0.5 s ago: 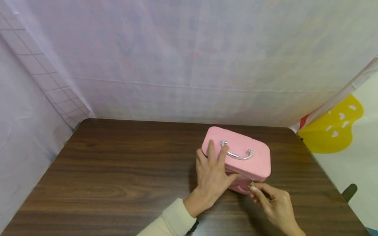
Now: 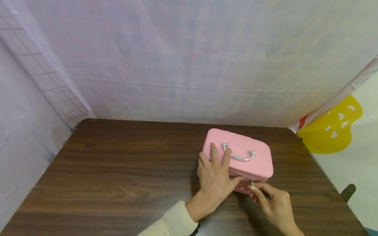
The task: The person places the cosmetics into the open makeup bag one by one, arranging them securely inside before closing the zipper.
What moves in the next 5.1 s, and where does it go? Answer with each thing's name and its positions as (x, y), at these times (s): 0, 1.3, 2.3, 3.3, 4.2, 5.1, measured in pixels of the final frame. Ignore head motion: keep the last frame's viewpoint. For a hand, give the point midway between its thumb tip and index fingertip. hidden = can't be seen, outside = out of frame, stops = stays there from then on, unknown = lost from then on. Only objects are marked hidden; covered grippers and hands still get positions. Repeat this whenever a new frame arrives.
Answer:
left hand: (240, 162) (229, 158) (234, 158) (237, 158) (239, 159) (233, 162)
right hand: (255, 188) (258, 188) (258, 182) (253, 178) (247, 178) (246, 178)

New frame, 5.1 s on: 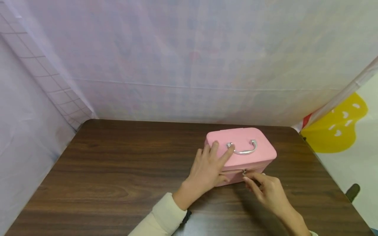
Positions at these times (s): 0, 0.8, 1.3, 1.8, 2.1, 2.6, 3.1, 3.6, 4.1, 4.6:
pink makeup case with silver handle: (240, 154) (240, 154) (240, 153) (239, 152) (238, 152) (237, 151) (236, 151) (235, 150) (233, 150) (232, 150)

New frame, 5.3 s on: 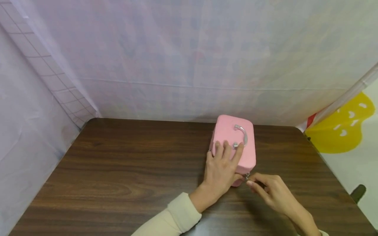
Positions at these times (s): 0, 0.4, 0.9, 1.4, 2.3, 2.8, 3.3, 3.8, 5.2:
left hand: (246, 161) (231, 160) (226, 159) (231, 162) (235, 163) (236, 162) (238, 163) (240, 164) (245, 164)
right hand: (253, 184) (257, 184) (258, 183) (260, 182) (261, 179) (258, 182) (257, 182) (257, 182) (255, 185)

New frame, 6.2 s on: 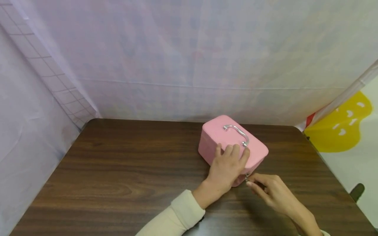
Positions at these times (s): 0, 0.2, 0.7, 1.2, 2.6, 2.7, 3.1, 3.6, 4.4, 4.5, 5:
left hand: (245, 160) (246, 164) (230, 151) (233, 151) (238, 151) stops
right hand: (253, 185) (253, 185) (254, 184) (255, 184) (256, 178) (256, 178) (256, 179) (252, 176) (246, 172) (246, 173) (263, 169)

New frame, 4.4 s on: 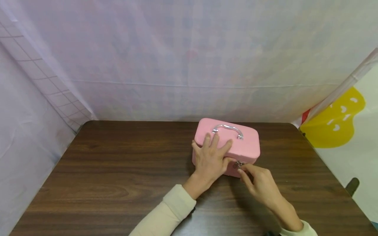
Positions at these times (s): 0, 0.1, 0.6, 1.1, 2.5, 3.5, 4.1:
pink makeup case with silver handle: (226, 146) (226, 146) (226, 146) (224, 145) (215, 146) (211, 141) (208, 135)
left hand: (237, 149) (237, 149) (237, 150) (230, 149) (209, 149) (205, 146) (196, 133)
right hand: (243, 170) (243, 171) (259, 166) (256, 143) (235, 150) (235, 141) (226, 142)

